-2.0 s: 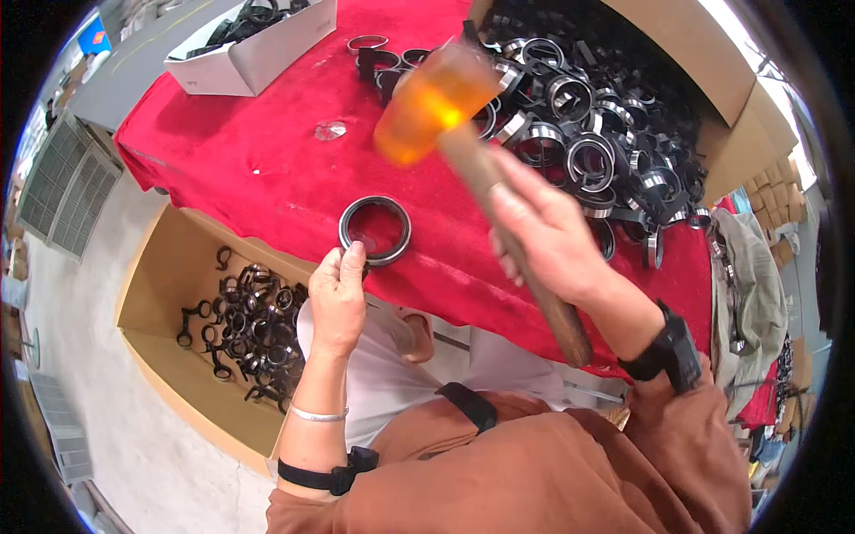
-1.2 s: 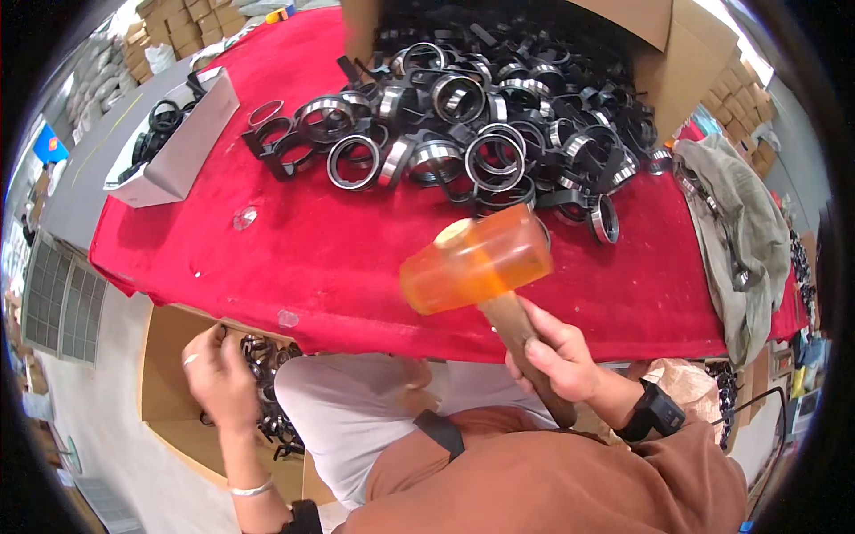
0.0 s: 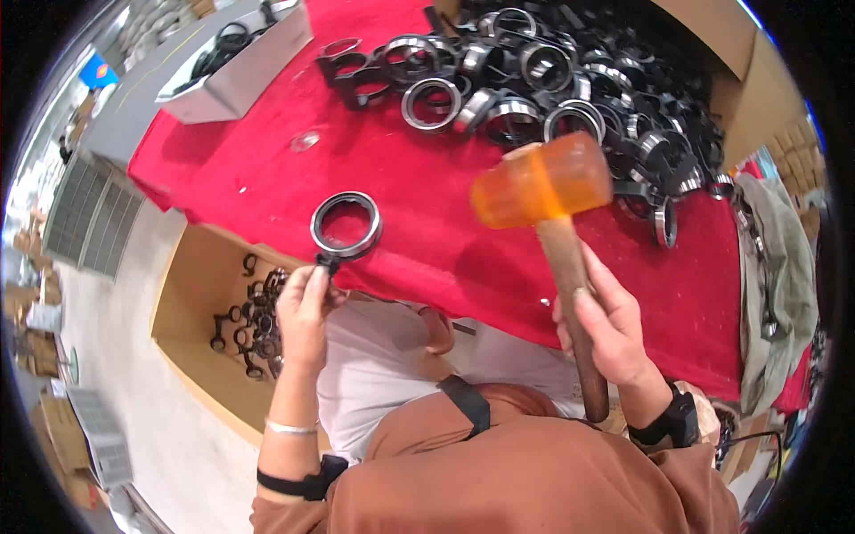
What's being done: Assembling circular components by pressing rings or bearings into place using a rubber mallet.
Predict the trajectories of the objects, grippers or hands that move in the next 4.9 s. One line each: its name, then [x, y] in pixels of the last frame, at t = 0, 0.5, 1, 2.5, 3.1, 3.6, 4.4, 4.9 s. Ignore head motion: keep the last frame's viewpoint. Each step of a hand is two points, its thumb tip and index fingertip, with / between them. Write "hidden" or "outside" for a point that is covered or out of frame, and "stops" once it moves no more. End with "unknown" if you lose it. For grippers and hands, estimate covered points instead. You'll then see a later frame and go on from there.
orange rubber mallet with wooden handle: [554, 227] [418, 253] [297, 174] [417, 183] [469, 189] [527, 280] [608, 219] [503, 175]
black holder with metal ring: [345, 226] [344, 217] [354, 224] [350, 231] [343, 236] [257, 294] hidden hidden
black holder with metal ring: [575, 168] [575, 168] [575, 168] [575, 168] [575, 168] [575, 168] [510, 65] [358, 217]
left hand: [318, 272]/[329, 278] [333, 257]/[350, 271] [336, 259]/[349, 269] [321, 235]/[335, 261] [316, 241]/[330, 257] [219, 288]/[220, 286] [465, 95]/[473, 123] [331, 250]/[347, 267]
right hand: [576, 297]/[574, 240] [470, 324]/[456, 259] [345, 200]/[327, 145] [445, 214]/[439, 177] [506, 280]/[496, 201] [553, 349]/[551, 287] [618, 281]/[617, 238] [528, 282]/[530, 208]

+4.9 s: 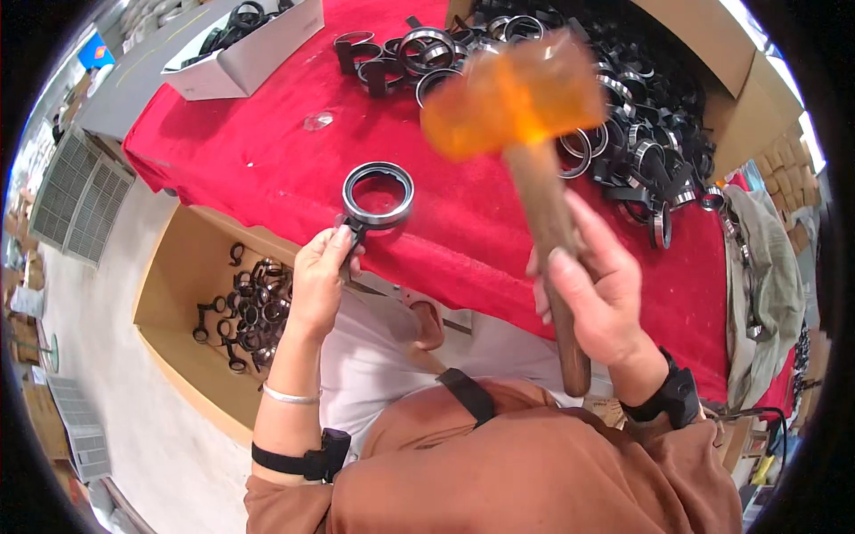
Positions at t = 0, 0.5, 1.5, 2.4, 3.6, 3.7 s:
orange rubber mallet with wooden handle: [532, 160] [473, 202] [323, 78] [431, 62] [511, 232] [472, 246]
black holder with metal ring: [377, 195] [368, 213] stops
left hand: [344, 227]/[358, 247] [345, 247]/[358, 266] [347, 248]/[359, 254] [344, 245]/[354, 264] stops
right hand: [553, 260]/[553, 194] [512, 301]/[509, 223] [407, 148]/[386, 70] [476, 166]/[470, 92] [511, 323]/[519, 248] [502, 326]/[505, 257]

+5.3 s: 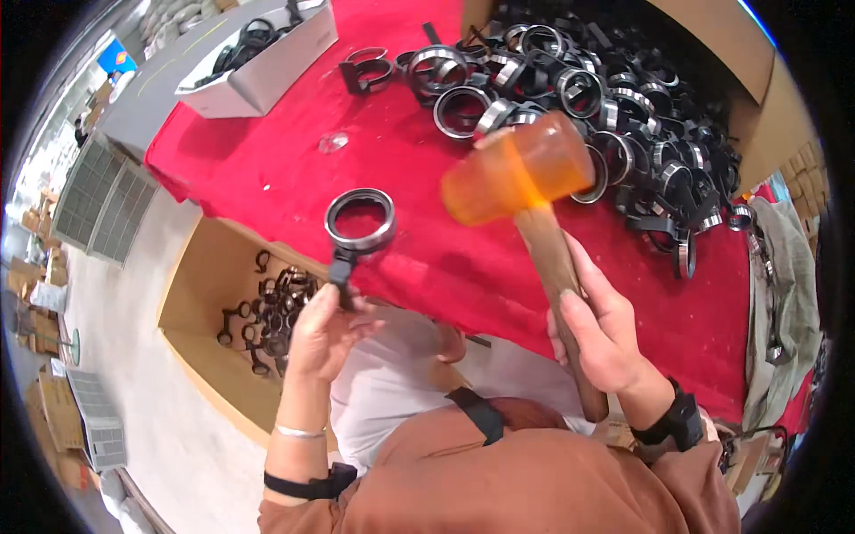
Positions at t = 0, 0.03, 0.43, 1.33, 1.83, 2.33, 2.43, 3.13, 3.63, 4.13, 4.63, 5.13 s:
orange rubber mallet with wooden handle: [534, 216] [519, 211] [482, 201] [344, 146] [381, 73] [388, 64] [389, 183] [451, 176] [359, 150] [436, 103] [501, 221] [451, 269]
black holder with metal ring: [359, 222] [362, 228] [376, 225] [378, 224] [372, 237] [366, 246] [377, 239] [373, 241] [371, 242] [370, 241] [377, 232] [360, 237]
left hand: [327, 283]/[349, 288] [331, 287]/[356, 290] [358, 266]/[371, 281] [369, 263]/[379, 278] [352, 261]/[368, 283] [347, 255]/[360, 282] [357, 247]/[368, 279] [351, 254]/[360, 284] [349, 256]/[361, 278] [348, 253]/[364, 276] [353, 246]/[366, 270] [338, 256]/[354, 274]
right hand: [565, 302]/[561, 244] [552, 301]/[548, 240] [519, 312]/[520, 237] [406, 193]/[392, 132] [443, 204]/[438, 139] [459, 194]/[453, 127] [445, 246]/[431, 180] [499, 242]/[493, 193] [435, 212]/[415, 147] [480, 227]/[476, 148] [520, 332]/[534, 259] [492, 345]/[498, 283]

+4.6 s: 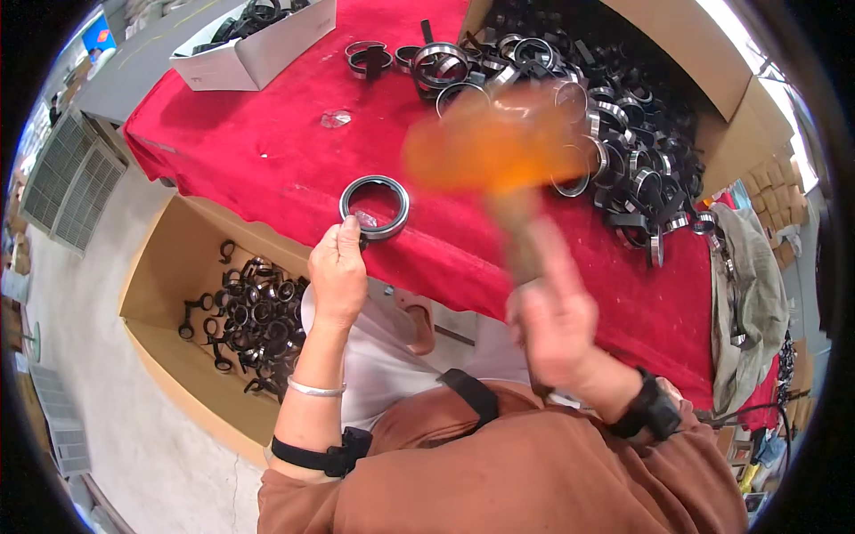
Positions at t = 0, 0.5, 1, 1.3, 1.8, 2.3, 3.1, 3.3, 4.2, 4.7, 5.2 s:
orange rubber mallet with wooden handle: [508, 194] [455, 240] [566, 220] [571, 218] [560, 214] [551, 184] [427, 55] [467, 159] [428, 172] [484, 182] [528, 242]
black holder with metal ring: [374, 208] [353, 214] hidden hidden hidden hidden hidden hidden hidden hidden hidden
black holder with metal ring: [370, 61] [370, 61] [370, 61] [367, 53] [395, 183] [399, 211] [393, 212] [401, 209] [403, 213] stops
left hand: [347, 221]/[356, 248] [330, 232]/[344, 252] [284, 184]/[282, 157] [365, 88]/[368, 66] [358, 225]/[358, 244] [371, 250]/[381, 263] [370, 249]/[378, 267] [376, 245]/[384, 264] [364, 215]/[381, 240] [366, 219]/[372, 258] [360, 215]/[370, 253]
right hand: [526, 294]/[536, 228] [495, 311]/[496, 255] [589, 277]/[580, 245] [594, 276]/[583, 248] [586, 276]/[577, 240] [566, 299]/[576, 223] [504, 168]/[494, 79] [509, 202]/[495, 161] [470, 215]/[466, 194] [510, 230]/[504, 190] [548, 311]/[551, 251]

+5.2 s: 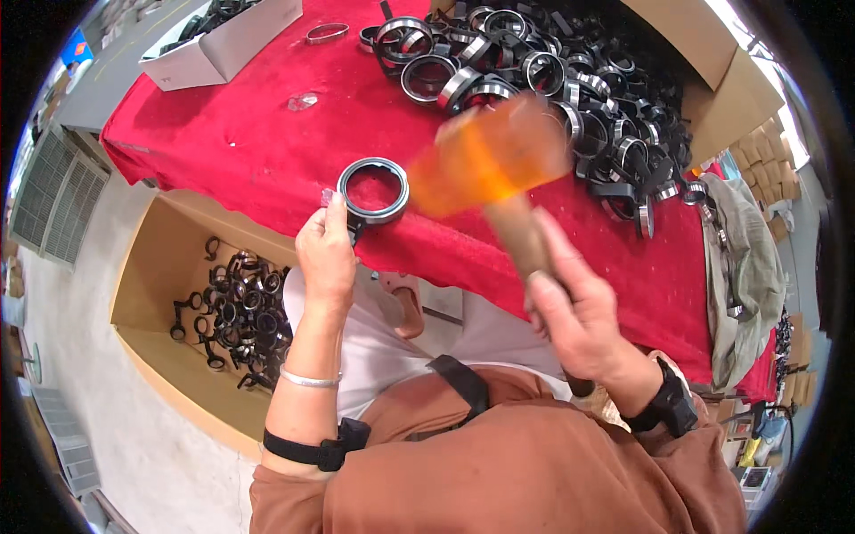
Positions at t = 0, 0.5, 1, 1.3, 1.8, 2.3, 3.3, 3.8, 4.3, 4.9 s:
orange rubber mallet with wooden handle: [508, 207] [533, 179] [528, 228] [541, 214] [540, 57] [413, 7] [566, 212] [567, 209] [488, 130] [486, 153]
black holder with metal ring: [373, 191] [373, 187] [306, 231] [307, 239] [350, 201] [353, 200] hidden hidden hidden hidden
black holder with metal ring: [402, 41] [402, 41] [402, 41] [402, 41] [402, 41] [402, 41] [402, 41] outside [468, 244] [370, 195]
left hand: [332, 191]/[344, 230] [334, 190]/[350, 228] [264, 242]/[287, 249] [263, 255]/[288, 270] [335, 204]/[351, 234] [342, 201]/[355, 233] [351, 71]/[326, 58] outside [447, 258]/[418, 241] [353, 238]/[365, 251]
right hand: [533, 281]/[534, 216] [552, 277]/[563, 200] [551, 289]/[553, 234] [565, 273]/[561, 225] [555, 72]/outside [456, 89]/[440, 22] [597, 252]/[578, 223] [592, 249]/[571, 223] [491, 239]/[487, 179] [515, 217]/[503, 177]

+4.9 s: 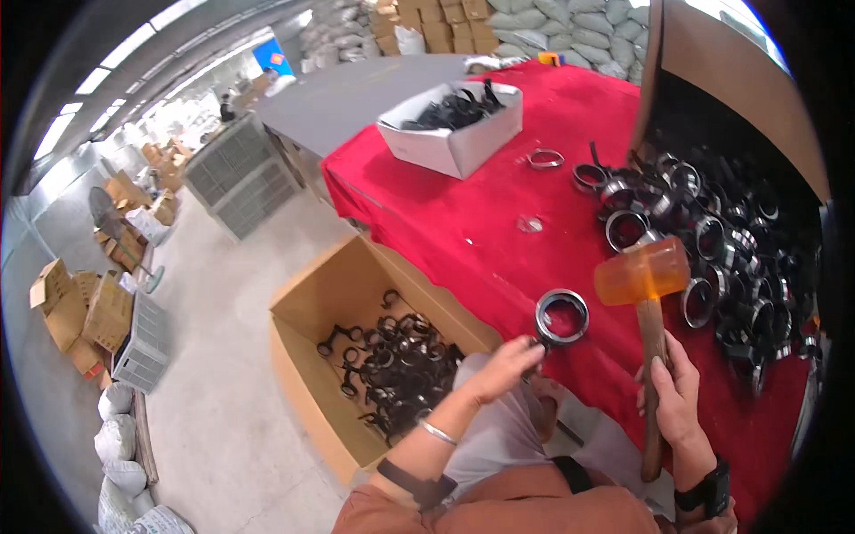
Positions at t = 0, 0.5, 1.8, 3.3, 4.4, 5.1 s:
orange rubber mallet with wooden handle: [648, 307] [682, 292] [606, 222] [665, 253] [569, 275] [657, 345]
black holder with metal ring: [561, 318] [558, 301] [553, 306] [545, 310] [554, 306] [422, 339]
left hand: [539, 346]/[543, 358] [536, 327]/[542, 347] [540, 319]/[539, 334] [524, 317]/[526, 339] [538, 316]/[538, 336] [395, 340]/[396, 334]
right hand: [655, 359]/[655, 327] [658, 382]/[679, 323] [632, 270]/[631, 222] [669, 332]/[678, 274] [595, 310]/[595, 264] [666, 399]/[671, 358]

